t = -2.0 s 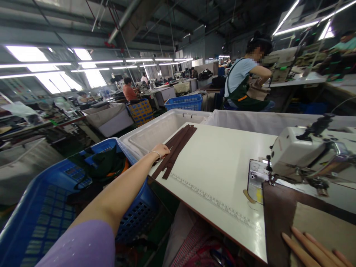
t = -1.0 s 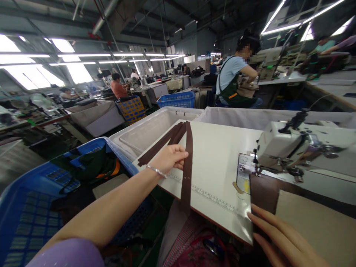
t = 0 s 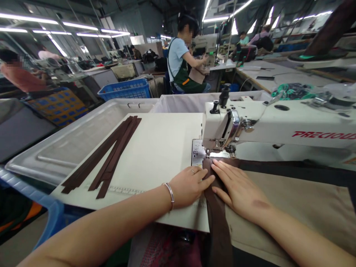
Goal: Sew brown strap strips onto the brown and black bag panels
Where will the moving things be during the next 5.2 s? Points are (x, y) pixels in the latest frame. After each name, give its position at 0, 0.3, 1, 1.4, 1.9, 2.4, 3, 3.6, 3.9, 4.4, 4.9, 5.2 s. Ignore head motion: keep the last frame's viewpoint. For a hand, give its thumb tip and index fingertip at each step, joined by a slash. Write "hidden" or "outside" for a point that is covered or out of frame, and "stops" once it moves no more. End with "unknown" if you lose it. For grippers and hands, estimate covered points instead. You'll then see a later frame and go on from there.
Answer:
brown strap strip: (217, 209) (220, 208) (216, 202) (218, 203) (219, 199) (222, 202) (221, 221) (225, 230) (234, 240) (227, 237) (227, 251) (230, 260)
brown and black bag panel with beige pocket: (284, 211) (282, 210) (274, 205) (275, 206) (275, 208) (275, 205) (288, 220) (301, 214) (301, 232) (278, 225) (277, 232) (293, 246)
left hand: (205, 188)/(214, 178) (202, 185)/(211, 173) (201, 183)/(212, 172) (203, 182)/(213, 172) (204, 181)/(214, 170) (205, 179)/(215, 170) (227, 197)/(226, 185) (193, 225)/(203, 226) outside (226, 257)/(224, 240) outside outside
right hand: (215, 187)/(213, 165) (216, 189)/(213, 167) (216, 189)/(214, 167) (216, 188)/(214, 166) (218, 184)/(216, 163) (218, 183)/(216, 162) (246, 178)/(251, 161) outside/(302, 258) unknown

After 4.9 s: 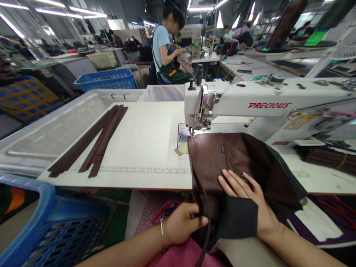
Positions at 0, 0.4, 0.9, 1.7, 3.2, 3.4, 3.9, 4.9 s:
brown strap strip: (205, 199) (205, 200) (204, 191) (188, 148) (194, 172) (194, 169) (198, 166) (190, 163)
brown and black bag panel with beige pocket: (245, 189) (253, 195) (240, 191) (238, 187) (228, 161) (227, 158) (226, 154) (227, 175)
left hand: (211, 224)/(212, 227) (226, 264)/(224, 261) (195, 190)/(205, 175) (194, 167)/(191, 175) (191, 166)/(197, 160) (190, 161)/(196, 156) (192, 149)/(196, 144) (198, 224)/(186, 229)
right hand: (227, 203)/(220, 181) (243, 206)/(223, 191) (225, 220)/(208, 203) (223, 214)/(204, 202) (210, 189)/(199, 185) (208, 180)/(199, 178) (211, 168)/(198, 166) (210, 168)/(198, 165)

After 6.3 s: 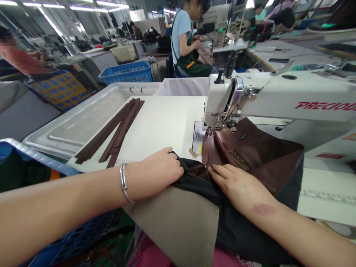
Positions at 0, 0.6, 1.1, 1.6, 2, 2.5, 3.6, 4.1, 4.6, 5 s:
brown strap strip: (206, 150) (208, 145) (206, 163) (207, 153) (205, 154) (206, 154) (208, 152) (209, 148) stops
brown and black bag panel with beige pocket: (234, 189) (237, 188) (235, 188) (233, 183) (232, 187) (231, 186) (231, 166) (226, 162) (225, 162) (220, 161)
left hand: (176, 177)/(175, 180) (202, 190)/(203, 184) (202, 172)/(207, 161) (209, 168)/(205, 171) (208, 159)/(203, 169) (210, 159)/(207, 167) (206, 160)/(209, 158) (205, 147)/(208, 146) (229, 191)/(231, 178) (165, 162)/(172, 168)
right hand: (222, 180)/(210, 173) (212, 164)/(204, 161) (215, 176)/(217, 177) (221, 179)/(215, 173) (226, 181)/(213, 174) (228, 182)/(212, 175) (223, 166)/(212, 165) (221, 151)/(211, 151) (222, 148)/(214, 152) (219, 150)/(218, 156)

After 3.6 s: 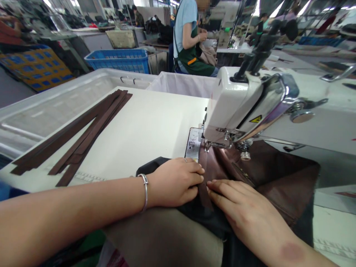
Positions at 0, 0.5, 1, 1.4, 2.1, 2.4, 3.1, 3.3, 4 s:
brown strap strip: (204, 174) (206, 167) (202, 167) (203, 166) (213, 152) (214, 151) (213, 150) stops
brown and black bag panel with beige pocket: (234, 204) (227, 192) (226, 195) (221, 196) (217, 195) stops
left hand: (200, 189)/(204, 184) (200, 166)/(205, 165) (231, 253)/(234, 224) (140, 193)/(150, 204) (203, 171)/(206, 166) (199, 164)/(206, 161) (204, 161)/(208, 160) (204, 159)/(208, 160) (207, 159)/(205, 160)
right hand: (222, 201)/(208, 195) (221, 176)/(207, 173) (222, 170)/(210, 174) (219, 173)/(215, 180) (209, 173)/(209, 164) (216, 164)/(209, 162) (214, 162)/(210, 160) (214, 162)/(210, 160) (208, 165)/(210, 158)

